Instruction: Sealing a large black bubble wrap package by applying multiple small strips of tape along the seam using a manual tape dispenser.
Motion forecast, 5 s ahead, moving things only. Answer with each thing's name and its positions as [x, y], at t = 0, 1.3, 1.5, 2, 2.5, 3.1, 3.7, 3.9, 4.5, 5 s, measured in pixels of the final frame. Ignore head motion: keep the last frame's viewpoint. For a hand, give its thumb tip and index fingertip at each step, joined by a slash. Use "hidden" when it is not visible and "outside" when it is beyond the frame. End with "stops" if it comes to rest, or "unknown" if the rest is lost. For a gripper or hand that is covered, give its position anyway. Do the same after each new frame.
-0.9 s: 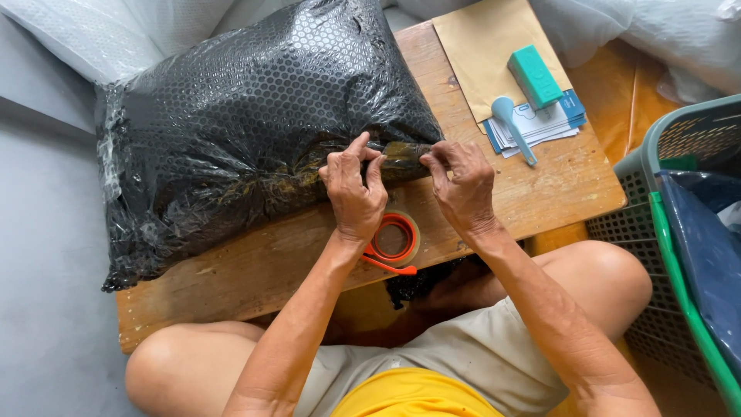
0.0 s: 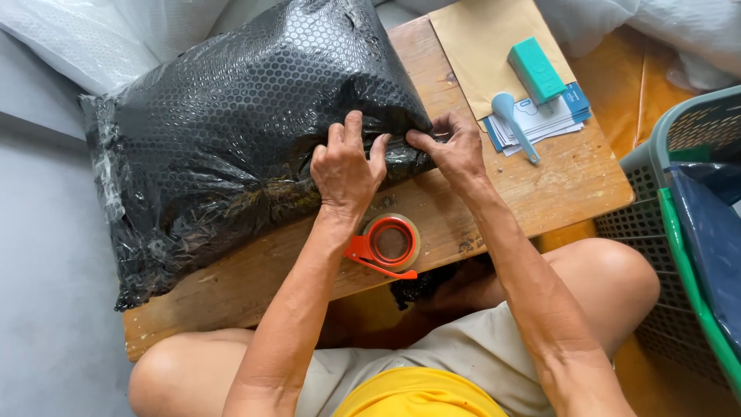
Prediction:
large black bubble wrap package: [252, 145] [256, 134] [253, 135] [245, 130] [246, 134] [241, 150] [244, 131] [238, 127] [217, 135] [212, 141]
left hand: [386, 139]/[357, 112] [384, 160]/[360, 92] [394, 143]/[371, 84] [380, 139]/[370, 86] [383, 154]/[367, 89] [389, 173]/[372, 93] [400, 170]/[358, 91] [395, 160]/[359, 88] [217, 118]/[171, 69] [190, 121]/[139, 74]
right hand: [408, 136]/[429, 132] [416, 164]/[431, 137] [403, 147]/[426, 113] [422, 146]/[422, 121] [424, 151]/[420, 123] [397, 168]/[429, 123] [355, 52]/[370, 4] [352, 48]/[364, 17] [315, 141]/[325, 76] [318, 221]/[333, 172]

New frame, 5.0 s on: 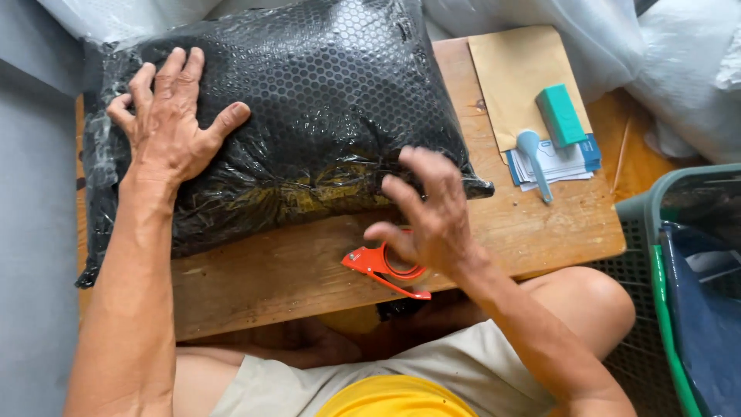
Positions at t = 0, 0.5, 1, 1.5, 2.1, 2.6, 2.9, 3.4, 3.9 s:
large black bubble wrap package: [278, 122] [278, 122] [278, 122] [278, 122] [282, 130] [224, 80] [287, 166] [296, 180] [301, 164]
orange-red tape dispenser: [391, 262] [421, 260] [594, 208] [588, 232] stops
left hand: [245, 109]/[196, 53] [244, 105]/[193, 52] [247, 104]/[195, 52] [223, 90]/[186, 54] [174, 64]/[170, 38] outside/[76, 87] [98, 208]/[144, 190] [252, 236]/[200, 165] [264, 233]/[195, 168]
right hand: [361, 227]/[385, 181] [437, 293]/[442, 278] [566, 219]/[586, 222] [404, 147]/[426, 94] [376, 20]/[374, 25] [557, 0]/[465, 19] [502, 126]/[482, 128] [364, 191]/[382, 125] [327, 265]/[316, 219]

